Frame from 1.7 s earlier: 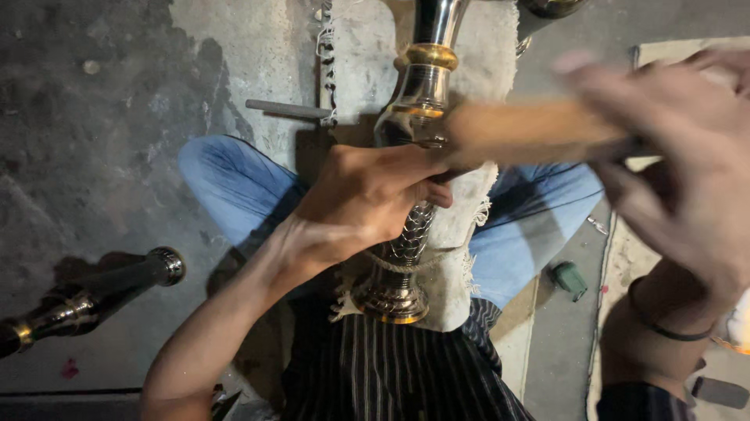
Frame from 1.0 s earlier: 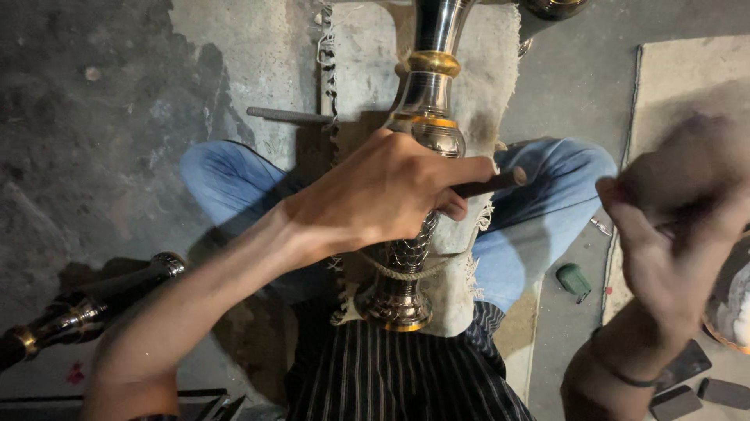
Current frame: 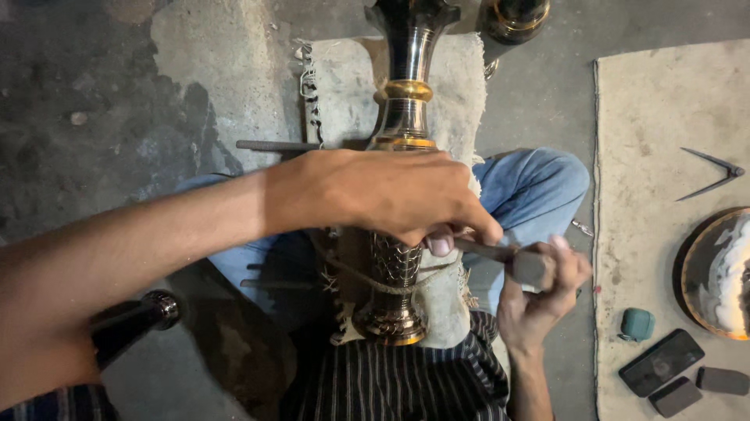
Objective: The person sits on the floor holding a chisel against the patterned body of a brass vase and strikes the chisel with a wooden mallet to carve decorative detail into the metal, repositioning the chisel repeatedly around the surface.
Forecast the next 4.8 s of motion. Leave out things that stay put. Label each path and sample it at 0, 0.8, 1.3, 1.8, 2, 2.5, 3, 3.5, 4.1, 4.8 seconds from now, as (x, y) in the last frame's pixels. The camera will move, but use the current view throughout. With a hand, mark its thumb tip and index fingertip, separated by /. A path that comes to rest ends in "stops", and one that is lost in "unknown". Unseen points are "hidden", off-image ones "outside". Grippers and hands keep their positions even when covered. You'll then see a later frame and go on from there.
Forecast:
metal chisel: (478, 248) (497, 236) (502, 228) (410, 141) (405, 146) (413, 165) (438, 166) (463, 173) (456, 178) (486, 182)
wooden mallet stick: (533, 269) (620, 267) (572, 244) (582, 238) (585, 182) (628, 63) (495, 114) (664, 115) (533, 133) (581, 172)
left hand: (446, 246)/(487, 251) (462, 236)/(521, 228) (460, 224)/(522, 224) (428, 170)/(430, 151) (429, 176)/(421, 160) (429, 182)/(416, 166) (418, 182)/(438, 161) (439, 181)/(455, 168) (418, 189)/(462, 170) (471, 186)/(508, 174)
right hand: (506, 261)/(545, 243) (542, 257)/(614, 248) (547, 246)/(588, 224) (536, 214)/(573, 199) (524, 186)/(529, 183) (554, 121)/(586, 29) (562, 146)/(528, 69) (554, 158)/(617, 99) (531, 166)/(534, 122) (524, 180)/(558, 158)

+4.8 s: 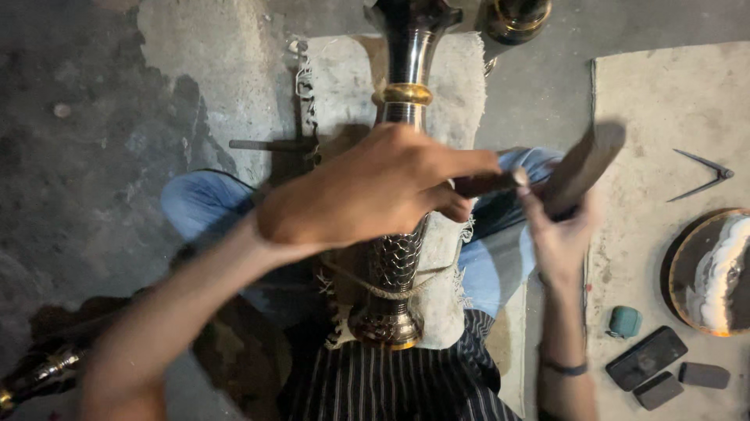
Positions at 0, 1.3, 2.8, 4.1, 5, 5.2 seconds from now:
metal chisel: (483, 185) (497, 202) (402, 158) (461, 159) (430, 77) (487, 158)
wooden mallet stick: (577, 173) (633, 217) (577, 121) (662, 59) (562, 179) (557, 190)
left hand: (468, 188)/(505, 178) (447, 161)/(515, 169) (418, 172)/(414, 157) (433, 164)/(461, 150) (439, 113)/(449, 83) (470, 190)/(517, 140)
right hand: (520, 181)/(554, 159) (556, 209)/(643, 177) (533, 151)/(557, 138) (586, 146)/(592, 63) (517, 213)/(550, 191) (504, 220)/(534, 198)

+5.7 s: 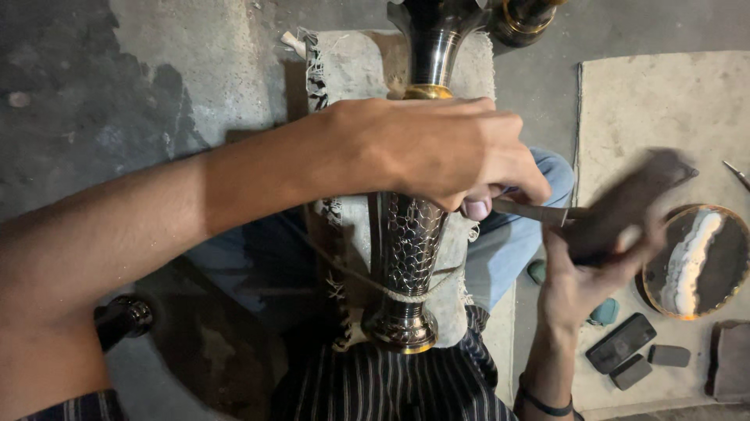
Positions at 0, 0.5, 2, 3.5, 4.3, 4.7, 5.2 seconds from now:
metal chisel: (524, 210) (516, 190) hidden (422, 149) (508, 191) (516, 214) (507, 206)
wooden mallet stick: (621, 207) (665, 201) (402, 130) (421, 32) (563, 193) (661, 251) (669, 246)
left hand: (468, 207)/(542, 195) (468, 159)/(553, 162) (418, 169)/(427, 154) (420, 161)/(425, 140) (466, 181)/(519, 190) (481, 211)/(554, 198) (454, 173)/(532, 186)
right hand: (553, 224)/(634, 213) (581, 211)/(685, 180) (495, 76)/(396, 16) (560, 73)/(519, 13) (513, 210)/(541, 191) (608, 231)/(692, 225) (603, 225)/(638, 206)

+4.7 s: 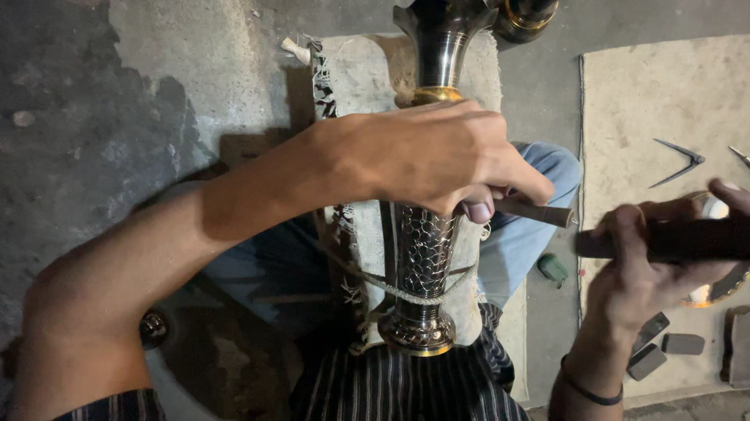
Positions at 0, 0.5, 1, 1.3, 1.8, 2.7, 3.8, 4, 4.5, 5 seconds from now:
metal chisel: (527, 210) (518, 203) (475, 157) (466, 150) (430, 145) hidden (530, 233) (529, 246) (528, 243) (510, 213)
wooden mallet stick: (674, 241) (682, 235) (715, 135) (680, 94) (458, 89) (406, 140) (620, 198) (648, 231) (678, 279) (682, 231)
left hand: (491, 209)/(566, 193) (461, 172)/(542, 182) (458, 168)/(478, 147) (457, 167)/(476, 136) (427, 158)/(432, 141) (424, 183)/(419, 181) (485, 213)/(560, 217) (483, 222)/(554, 232) (497, 228)/(552, 226) (469, 193)/(518, 202)
right hand: (619, 223)/(703, 213) (613, 217)/(649, 197) (650, 160)/(670, 132) (626, 138)/(624, 113) (551, 94)/(492, 14) (457, 51)/(353, 68) (561, 208)/(591, 183) (594, 226)/(647, 213) (637, 233)/(669, 232) (627, 219)/(662, 201)

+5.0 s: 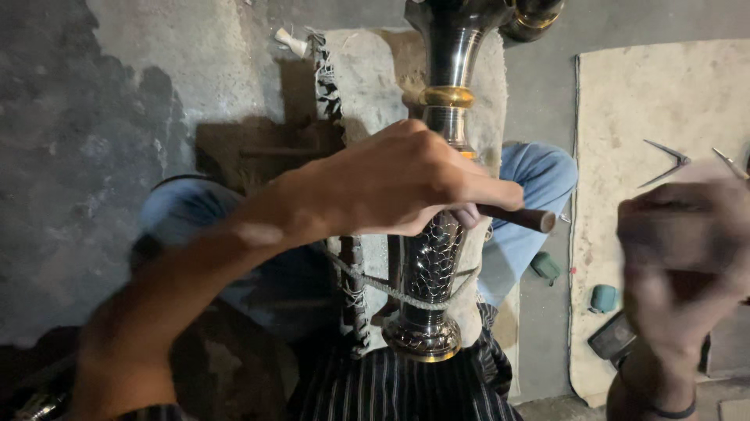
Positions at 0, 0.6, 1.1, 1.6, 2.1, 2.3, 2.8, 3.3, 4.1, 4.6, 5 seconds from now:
metal chisel: (513, 215) (457, 168) (412, 166) (378, 183) (366, 193) (398, 194) (479, 196) (515, 233) (494, 207) (449, 173) (417, 172)
wooden mallet stick: (680, 234) (686, 43) (410, 101) (331, 120) (312, 152) (416, 102) (570, 178) (681, 225) (639, 216) (686, 67) (446, 104)
left hand: (472, 194)/(523, 204) (435, 174)/(467, 151) (422, 178)/(423, 175) (414, 190)/(400, 189) (408, 199)/(388, 190) (358, 174)/(349, 157) (469, 213)/(500, 192) (478, 205)/(539, 219) (462, 201)/(505, 191) (434, 182)/(457, 167) (414, 177)/(423, 187)
right hand: (626, 221)/(661, 204) (615, 109)/(602, 76) (515, 72)/(427, 43) (425, 75)/(410, 42) (413, 105)/(381, 65) (507, 71)/(427, 15) (531, 183)/(546, 165) (635, 214)/(686, 196) (649, 220)/(678, 172) (605, 113)/(605, 114) (549, 89)/(482, 50)

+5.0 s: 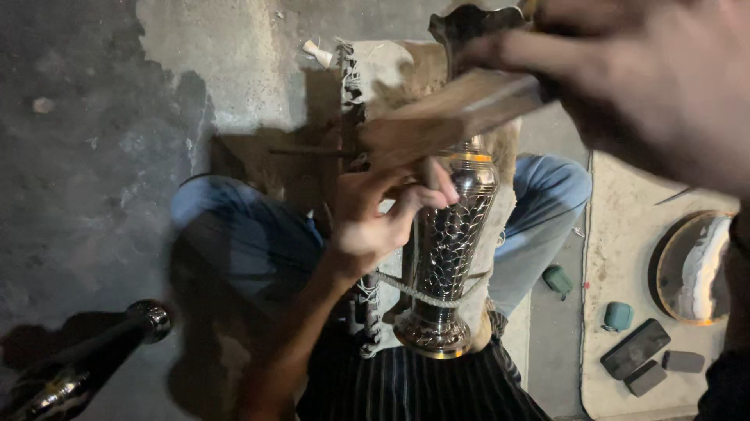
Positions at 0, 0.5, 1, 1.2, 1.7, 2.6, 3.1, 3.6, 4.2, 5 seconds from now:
metal chisel: (432, 175) (387, 184) (455, 178) (490, 180) (495, 186) (492, 210) (494, 210) (471, 188) (417, 172) (364, 177)
wooden mallet stick: (463, 112) (377, 124) (546, 82) (663, 105) (672, 181) (622, 210) (709, 215) (674, 147) (483, 28) hidden
left hand: (430, 181)/(439, 190) (419, 196)/(404, 190) (457, 199)/(464, 186) (467, 186)/(489, 165) (468, 191)/(496, 170) (468, 199)/(516, 199) (467, 206)/(509, 203) (455, 191)/(478, 179) (421, 185)/(426, 194) (387, 188)/(371, 176)
right hand: (564, 100)/(500, 62) (416, 82)/(368, 47) (551, 132)/(572, 47) (587, 163)/(641, 114) (673, 206)/(685, 179) (648, 208)/(682, 183) (667, 229)/(696, 187) (644, 164)/(644, 121) (560, 92)/(536, 33) unknown

